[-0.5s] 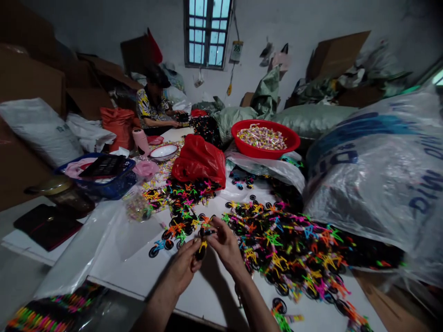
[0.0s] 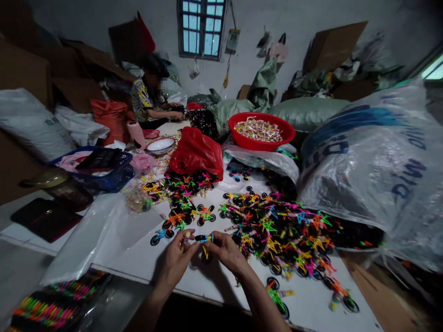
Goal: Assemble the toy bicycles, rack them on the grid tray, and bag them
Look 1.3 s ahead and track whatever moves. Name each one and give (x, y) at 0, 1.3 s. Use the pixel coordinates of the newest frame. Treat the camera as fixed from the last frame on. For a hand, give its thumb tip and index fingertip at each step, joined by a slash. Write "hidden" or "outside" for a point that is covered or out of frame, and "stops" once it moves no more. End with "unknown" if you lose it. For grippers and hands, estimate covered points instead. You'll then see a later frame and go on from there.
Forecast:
right hand: (204, 242)/(207, 248) (215, 245)/(217, 252)

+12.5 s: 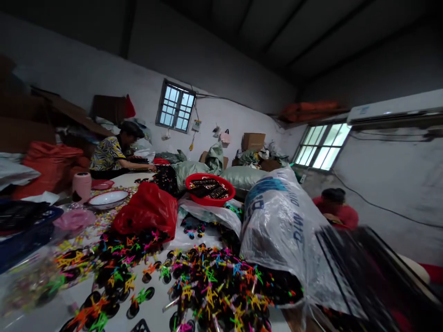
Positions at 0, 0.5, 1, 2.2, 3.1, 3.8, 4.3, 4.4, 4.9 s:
black grid tray: (141, 326) hidden hidden outside outside outside stops
green toy bicycle with yellow handlebar: (141, 298) (141, 298) (141, 298) hidden (123, 312) outside outside outside outside

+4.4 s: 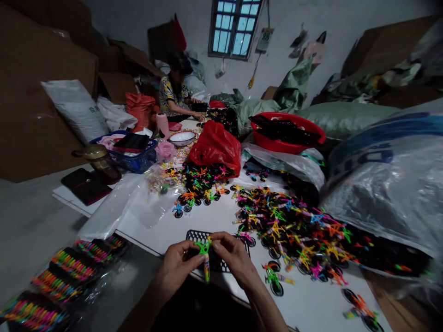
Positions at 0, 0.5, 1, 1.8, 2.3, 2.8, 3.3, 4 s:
black grid tray: (217, 252) (217, 252) (219, 253) (219, 257) (213, 261) (228, 251) (233, 253) (233, 253)
green toy bicycle with yellow handlebar: (204, 247) (203, 246) (203, 230) (200, 227) stops
pink toy bicycle: hidden hidden hidden hidden (217, 217) (231, 220) (201, 250) (192, 252)
left hand: (205, 256)/(204, 253) (202, 255)/(202, 251) (191, 265)/(193, 254) (185, 272)/(190, 263) (184, 273)/(189, 268) (194, 257)/(196, 255) (189, 261)/(195, 249) (188, 238)/(186, 225)
right hand: (214, 244)/(210, 242) (210, 262)/(206, 259) (193, 234)/(193, 234) (237, 218)/(233, 221) (220, 230)/(220, 228) (227, 219)/(229, 223) (196, 257)/(193, 254) (194, 261)/(190, 256)

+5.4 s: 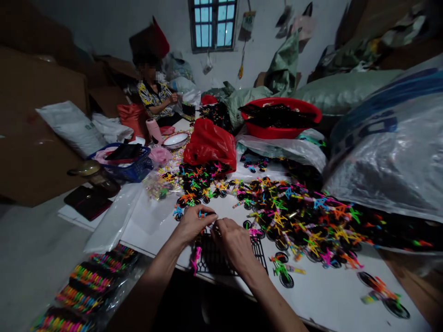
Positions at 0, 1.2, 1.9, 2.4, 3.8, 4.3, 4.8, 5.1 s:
black grid tray: (228, 255) (228, 255) (230, 252) (218, 238) (218, 238) (220, 239) (216, 233) (211, 240)
orange toy bicycle: (208, 218) (204, 231) (195, 218) stops
blue toy bicycle: hidden hidden (230, 181) (211, 205) (193, 251) stops
yellow toy bicycle with green handlebar: hidden hidden hidden hidden hidden hidden (211, 189) (203, 206)
left hand: (215, 214)/(211, 211) (200, 236)/(209, 230) (198, 244)/(208, 242) (203, 218)/(202, 213) (192, 262)/(196, 248) (193, 260)/(200, 261) (190, 256)/(196, 256) (188, 260)/(197, 265)
right hand: (217, 227)/(218, 228) (210, 240)/(204, 234) (234, 190)/(229, 188) (218, 213)/(217, 213) (203, 259)/(194, 253) (231, 206)/(225, 204) (221, 212)/(217, 211) (219, 212)/(218, 214)

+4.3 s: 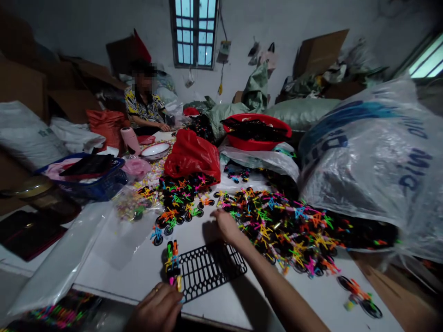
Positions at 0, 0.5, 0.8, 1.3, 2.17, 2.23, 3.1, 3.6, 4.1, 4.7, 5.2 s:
black grid tray: (207, 269) (203, 262) (197, 271) (208, 270) stops
yellow toy bicycle with green handlebar: hidden (196, 217) (188, 233) (182, 248) (181, 255) (182, 256) (183, 240) stops
green toy bicycle: hidden hidden hidden (193, 215) (193, 215) (193, 215) (205, 227) (207, 222) (226, 212) (197, 242) (205, 258)
left hand: (175, 302)/(183, 301) (171, 299)/(179, 295) (169, 305)/(179, 308) (194, 244)/(193, 244) (174, 261)/(182, 256) (175, 262)/(182, 255) (176, 277)/(187, 267) (176, 253)/(186, 249) (181, 252)/(188, 248) (194, 249)/(186, 247) (175, 291)/(172, 278)
right hand: (216, 223)/(211, 221) (206, 231)/(202, 230) (204, 232)/(203, 233) (191, 267)/(191, 263) (188, 265)/(180, 261) (188, 265)/(180, 261) (207, 245)/(205, 247) (211, 228)/(215, 231) (220, 211)/(221, 222) (201, 257)/(196, 249) (198, 275)/(198, 276)

